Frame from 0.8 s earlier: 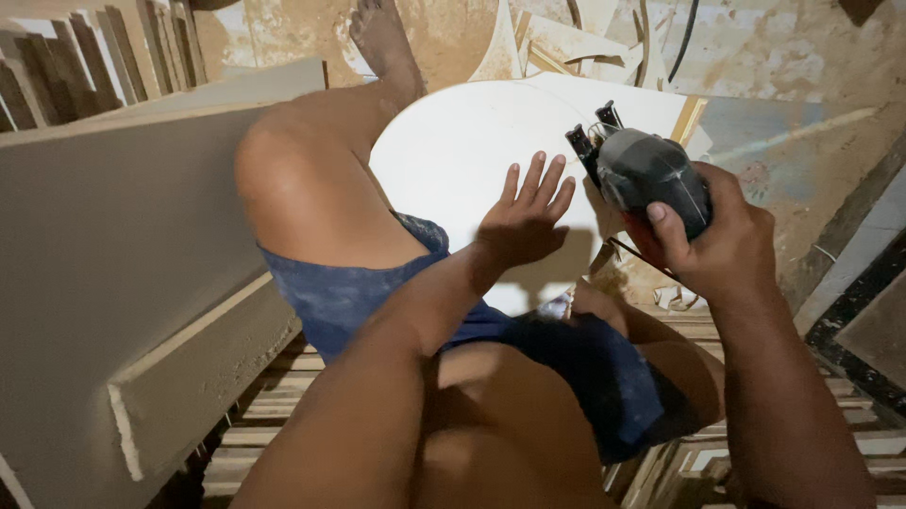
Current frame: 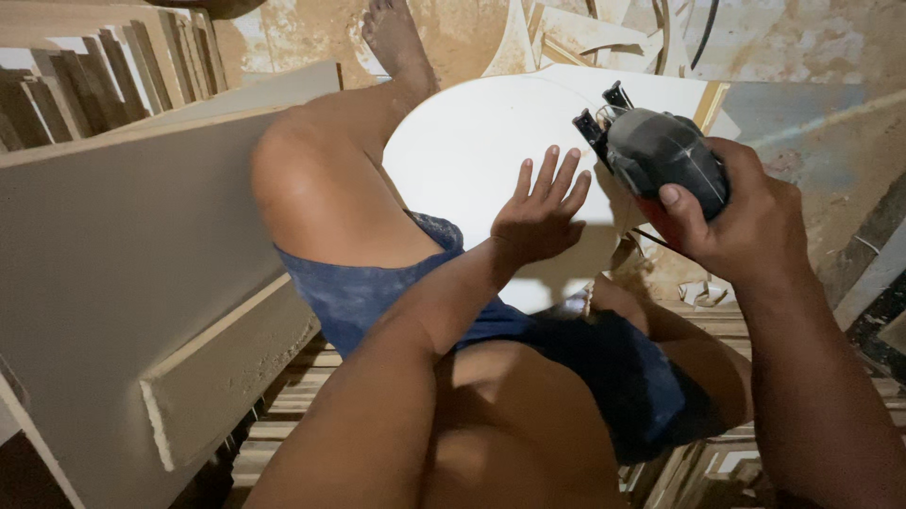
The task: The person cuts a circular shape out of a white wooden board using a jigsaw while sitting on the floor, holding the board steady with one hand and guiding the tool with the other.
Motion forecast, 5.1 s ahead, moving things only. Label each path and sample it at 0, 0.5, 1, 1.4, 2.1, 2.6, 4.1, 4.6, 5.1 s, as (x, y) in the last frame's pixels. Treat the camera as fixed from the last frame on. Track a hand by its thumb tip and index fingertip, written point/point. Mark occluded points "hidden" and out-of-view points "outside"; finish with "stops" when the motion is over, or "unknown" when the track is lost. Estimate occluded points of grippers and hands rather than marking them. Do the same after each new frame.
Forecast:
black and red jigsaw: (662, 161) (657, 149) (647, 138) (656, 135) (677, 232) (658, 287) (666, 281) (670, 273) (732, 278)
round white wooden board: (507, 173) (503, 173) (499, 181) (504, 173) (518, 179) (523, 206) (513, 202) (513, 203) (559, 181)
left hand: (574, 222)/(584, 175) (576, 227)/(583, 173) (581, 223)/(587, 171) (583, 202)/(577, 149) (566, 58)/(529, 83) (620, 171)/(589, 91) (630, 200)/(615, 119) (630, 198)/(614, 119) (697, 190)/(696, 105)
right hand: (673, 191)/(705, 141) (671, 182)/(704, 128) (673, 168)/(700, 114) (676, 156)/(705, 102) (693, 237)/(721, 202) (671, 307)/(710, 273) (680, 297)/(718, 268) (684, 293)/(722, 262) (745, 304)/(795, 278)

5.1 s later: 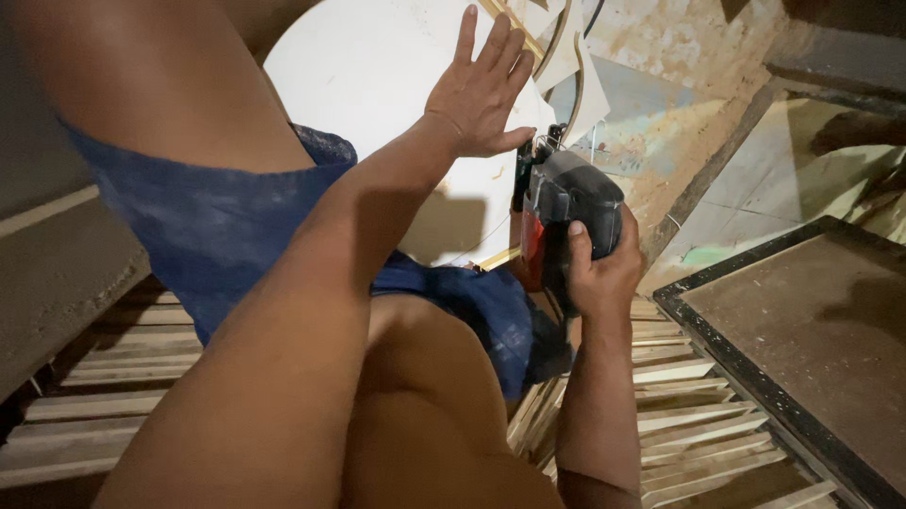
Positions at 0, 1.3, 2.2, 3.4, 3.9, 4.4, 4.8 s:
black and red jigsaw: (569, 206) (536, 180) (533, 183) (534, 181) (535, 176) (536, 167) (536, 162)
round white wooden board: (413, 130) (434, 173) (376, 148) (373, 156) stops
left hand: (535, 134)/(527, 53) (494, 129)/(463, 78) (478, 130)/(451, 46) (483, 130)/(445, 44) (480, 124)/(442, 46) (479, 115)/(443, 48) (478, 111)/(440, 48)
right hand: (581, 226)/(612, 201) (523, 206)/(549, 156) (538, 200)/(564, 160) (548, 200)/(575, 163) (546, 194)/(572, 158) (546, 185)/(573, 149) (547, 180)/(571, 141)

